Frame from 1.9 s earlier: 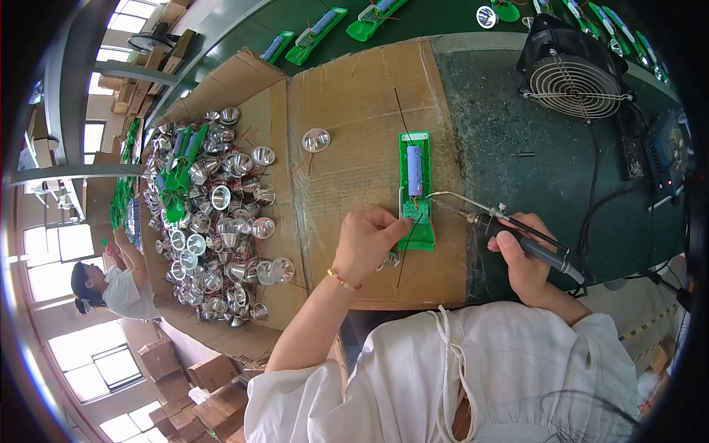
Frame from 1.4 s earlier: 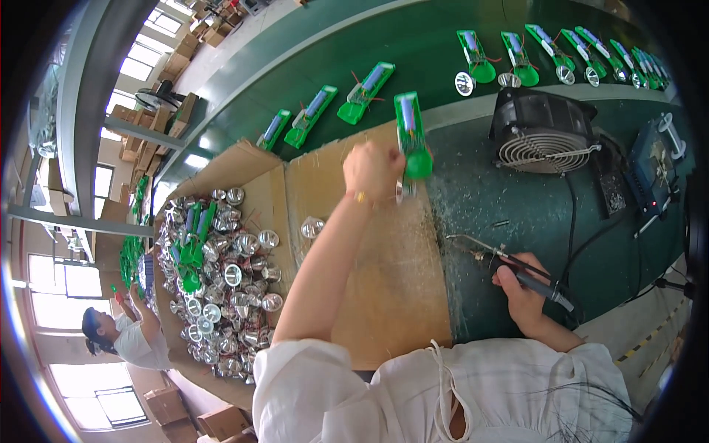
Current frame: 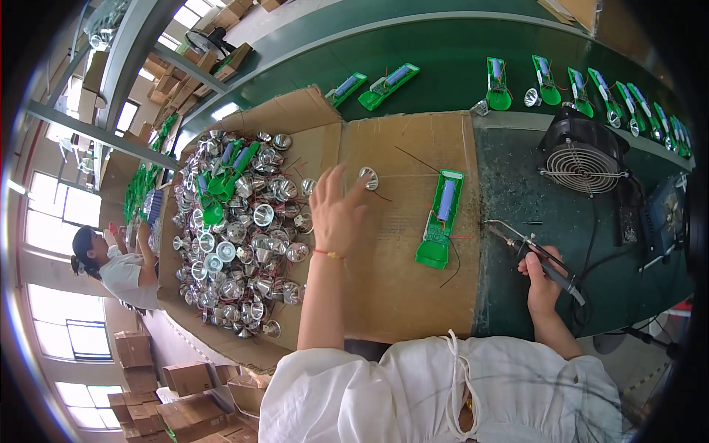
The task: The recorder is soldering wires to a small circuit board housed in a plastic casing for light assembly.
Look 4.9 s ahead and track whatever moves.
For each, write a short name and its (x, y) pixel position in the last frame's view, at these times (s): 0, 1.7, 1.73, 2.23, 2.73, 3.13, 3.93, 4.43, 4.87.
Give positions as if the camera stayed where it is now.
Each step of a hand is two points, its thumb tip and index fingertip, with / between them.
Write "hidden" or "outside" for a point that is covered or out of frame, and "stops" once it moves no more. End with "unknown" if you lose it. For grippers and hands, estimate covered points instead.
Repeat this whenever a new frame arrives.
soldering iron: (546, 266) (523, 282) (524, 282) (517, 280) (514, 273) (524, 273) (540, 265) (543, 257) (541, 279)
green casing with battery: (389, 86) (389, 86) (389, 86) (389, 86) (389, 86) (389, 86) (413, 84) (433, 232) (433, 232)
silver reflector cup with wires: (368, 179) (407, 252) (406, 253) (410, 249) (413, 244) (411, 243) (467, 103) stops
silver reflector cup with wires: (308, 186) (308, 186) (308, 186) (308, 186) (308, 186) (308, 186) (308, 186) (308, 186) (340, 200)
left hand: (363, 201)/(363, 186) (423, 255)/(419, 254) (421, 259)/(418, 252) (423, 256)/(415, 256) (425, 249)/(417, 251) (423, 249)/(416, 250) (406, 111)/(394, 102) (343, 191)/(320, 191) (342, 185)/(339, 184)
right hand: (530, 253)/(530, 249) (498, 269)/(502, 263) (499, 268)/(503, 263) (491, 268)/(496, 262) (485, 260)/(488, 257) (502, 258)/(505, 253) (518, 248)/(521, 246) (528, 243)/(527, 239) (518, 262)/(521, 257)

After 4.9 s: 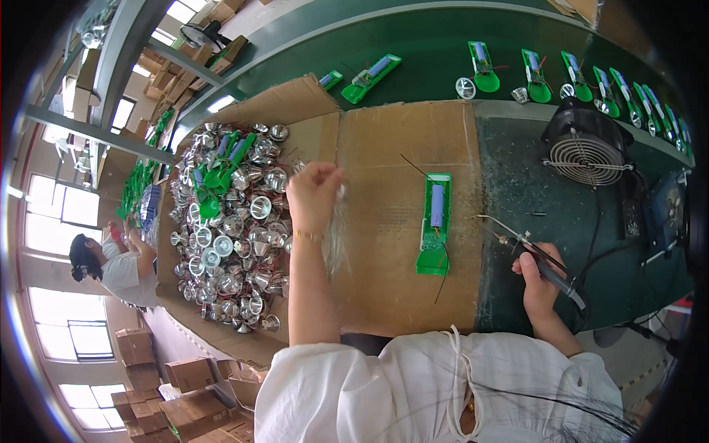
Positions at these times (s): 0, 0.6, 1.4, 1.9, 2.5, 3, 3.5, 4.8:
soldering iron: (546, 270) (515, 288) (513, 285) (521, 282) (512, 277) (522, 276) (543, 259) (543, 250)
green casing with battery: (435, 224) (435, 224) (435, 224) (435, 224) (435, 224) (435, 224) (449, 112) (467, 66)
silver reflector cup with wires: (338, 190) (361, 218) (404, 269) (404, 267) (404, 266) (405, 263) (433, 164) (435, 83)
left hand: (340, 175)/(336, 174) (420, 258)/(413, 262) (421, 255)/(412, 258) (420, 254)/(413, 258) (419, 254)/(413, 258) (418, 253)/(411, 257) (431, 134)/(423, 137) (304, 173)/(306, 165)
right hand: (523, 253)/(525, 248) (489, 278)/(495, 270) (488, 275)/(494, 270) (495, 269)/(499, 262) (484, 267)/(487, 262) (500, 261)/(501, 255) (523, 244)/(524, 240) (527, 235)/(525, 233)

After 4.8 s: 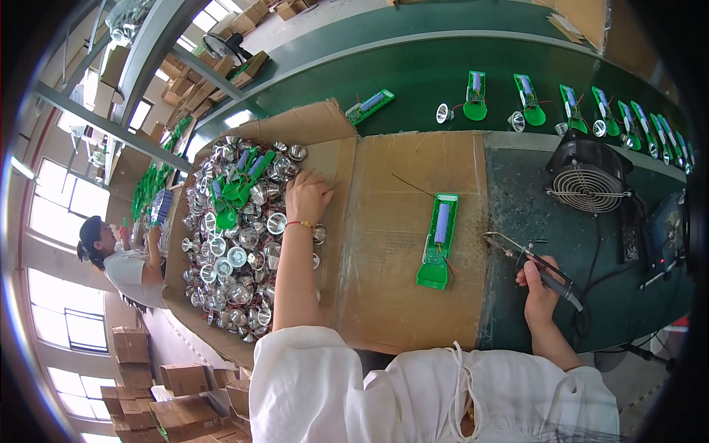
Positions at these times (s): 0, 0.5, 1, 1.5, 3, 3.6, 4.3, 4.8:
soldering iron: (544, 275) (532, 289) (510, 290) (514, 291) (513, 297) (529, 296) (537, 286) (546, 278)
green casing with battery: (369, 106) (369, 106) (369, 106) (369, 106) (369, 106) (369, 106) (408, 94) (424, 189)
silver reflector cup with wires: hidden (407, 290) (424, 294) (423, 291) (436, 283) (435, 283) (453, 120) (453, 120)
left hand: (323, 189)/(326, 182) (410, 255)/(409, 259) (427, 264)/(422, 267) (426, 263)/(421, 268) (435, 264)/(427, 267) (433, 265)/(426, 268) (410, 109)/(395, 95) (426, 226)/(401, 200)
right hand: (530, 260)/(528, 258) (509, 274)/(514, 269) (482, 280)/(488, 277) (488, 278)/(491, 274) (486, 283)/(491, 279) (507, 281)/(510, 278) (517, 269)/(521, 267) (525, 261)/(526, 258)

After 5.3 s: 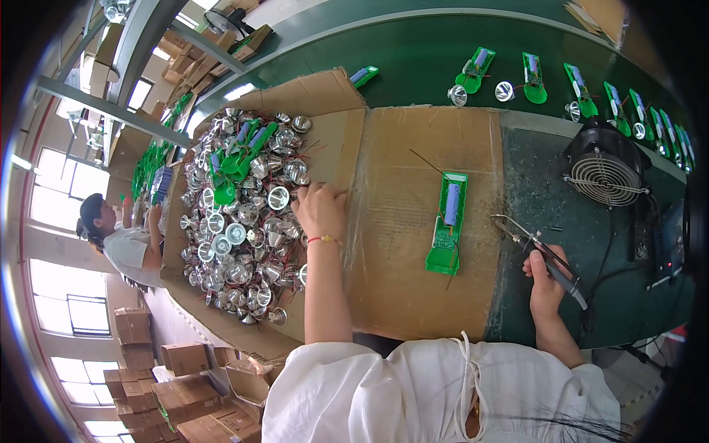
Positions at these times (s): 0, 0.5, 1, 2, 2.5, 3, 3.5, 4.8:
soldering iron: (553, 269) (526, 289) (521, 280) (534, 281) (530, 285) (523, 287) (536, 284) (553, 266)
silver reflector cup with wires: (366, 238) (417, 281) (424, 283) (426, 281) (432, 279) hidden hidden (444, 110)
left hand: (347, 195)/(337, 193) (425, 250)/(419, 252) (434, 252)/(426, 254) (435, 251)/(424, 255) (435, 253)/(432, 249) (437, 250)/(433, 250) (440, 250)/(433, 251) (265, 161)/(246, 151)
right hand: (535, 249)/(535, 248) (503, 274)/(509, 269) (493, 267)/(498, 264) (510, 264)/(511, 259) (506, 270)/(509, 267) (498, 273)/(503, 271) (514, 268)/(516, 264) (535, 248)/(534, 248)

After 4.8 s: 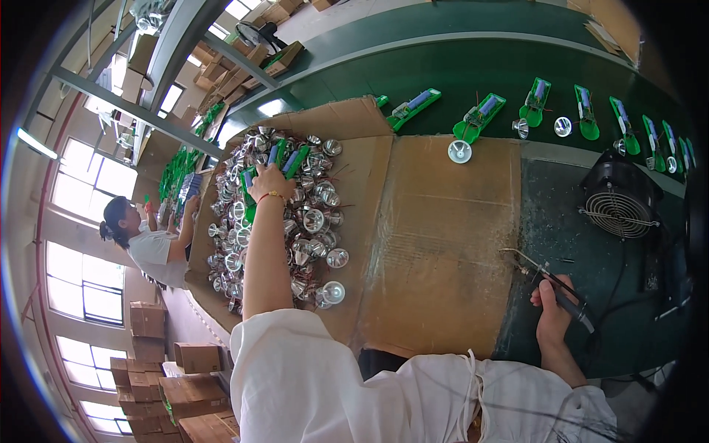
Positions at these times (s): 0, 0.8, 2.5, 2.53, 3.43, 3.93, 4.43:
soldering iron: (562, 297) (568, 298) (519, 311) (520, 311) (523, 317) (533, 319) (558, 318)
green casing with battery: (273, 161) (404, 179) (461, 254) stops
left hand: (294, 182)/(276, 171) (399, 189)/(385, 187) (440, 277)/(436, 281) (440, 277)/(436, 281) (444, 283)/(440, 282) (444, 284)/(439, 283) (432, 285)/(430, 284)
right hand: (545, 279)/(544, 278) (551, 279)/(549, 277) (495, 297)/(500, 295) (497, 296)/(501, 294) (498, 304)/(504, 302) (511, 303)/(516, 300) (537, 300)/(542, 298)

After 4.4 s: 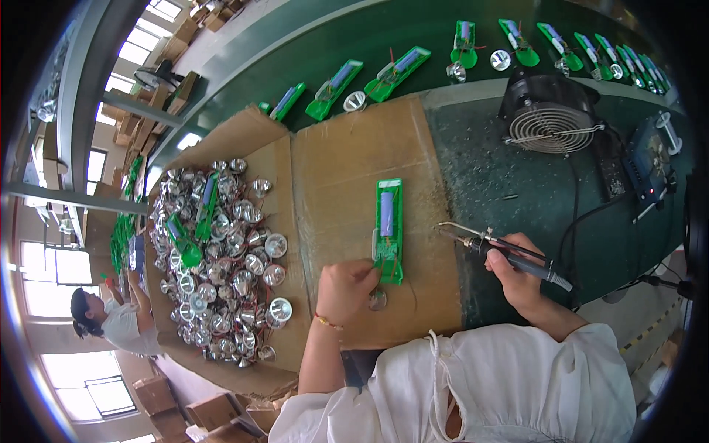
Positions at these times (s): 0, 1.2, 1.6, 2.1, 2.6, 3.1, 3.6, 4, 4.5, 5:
soldering iron: (521, 261) (530, 244) (530, 242) (534, 240) (539, 240) (488, 280) (504, 287) (491, 282) stops
green casing with battery: (388, 230) (458, 61) stops
green casing with battery: (333, 90) (349, 147) (375, 255) (404, 248) (408, 237) stops
silver reflector cup with wires: (377, 299) (436, 89) stops
silver reflector cup with wires: hidden hidden hidden hidden hidden hidden (366, 288) (369, 291) (373, 295) (377, 300)
left hand: (374, 270)/(372, 269) (367, 180)/(343, 145) (386, 293)/(366, 253) (404, 274)/(390, 237) (315, 257)/(295, 247) (273, 260)/(270, 254) (363, 261)/(361, 258) (384, 258)/(381, 255) (388, 263)/(385, 259) (385, 264)/(380, 259)
right hand: (490, 250)/(495, 247) (498, 231)/(499, 226) (500, 228)/(500, 225) (506, 224)/(503, 223) (514, 223)/(511, 222) (469, 278)/(471, 254) (478, 284)/(482, 265) (461, 277)/(465, 266) (457, 275)/(463, 266) (453, 276)/(460, 269)

